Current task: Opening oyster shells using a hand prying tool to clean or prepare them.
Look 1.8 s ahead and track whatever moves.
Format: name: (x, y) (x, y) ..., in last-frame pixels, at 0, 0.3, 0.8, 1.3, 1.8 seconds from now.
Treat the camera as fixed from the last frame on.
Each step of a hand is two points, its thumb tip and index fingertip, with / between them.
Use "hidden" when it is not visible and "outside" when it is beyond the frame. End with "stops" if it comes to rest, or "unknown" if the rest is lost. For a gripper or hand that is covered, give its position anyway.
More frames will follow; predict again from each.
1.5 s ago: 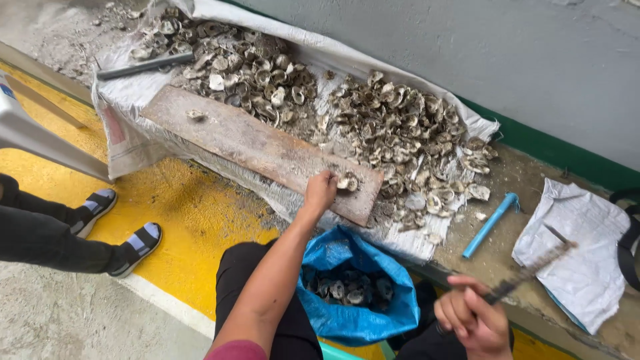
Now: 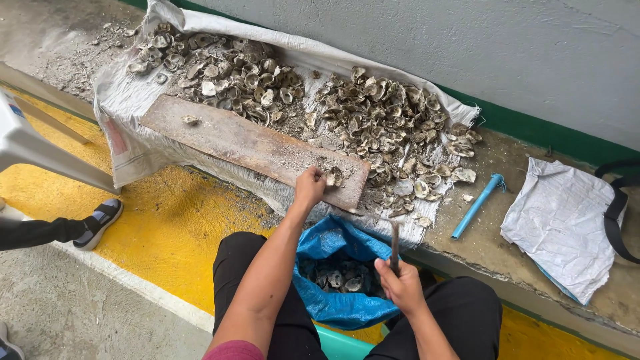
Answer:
metal pick hammer with black handle: (395, 250) (385, 213) (351, 199) (360, 191) (399, 218)
oyster shell: (332, 177) (332, 175) (334, 175) (329, 170) (356, 151)
left hand: (323, 178)/(322, 175) (321, 175)/(321, 172) (325, 172)/(320, 174) (322, 168)/(320, 169) (336, 152)/(337, 149)
right hand: (378, 267)/(390, 285) (386, 226)/(376, 241) (351, 206)/(357, 220) (358, 201)/(360, 215) (399, 225)/(391, 241)

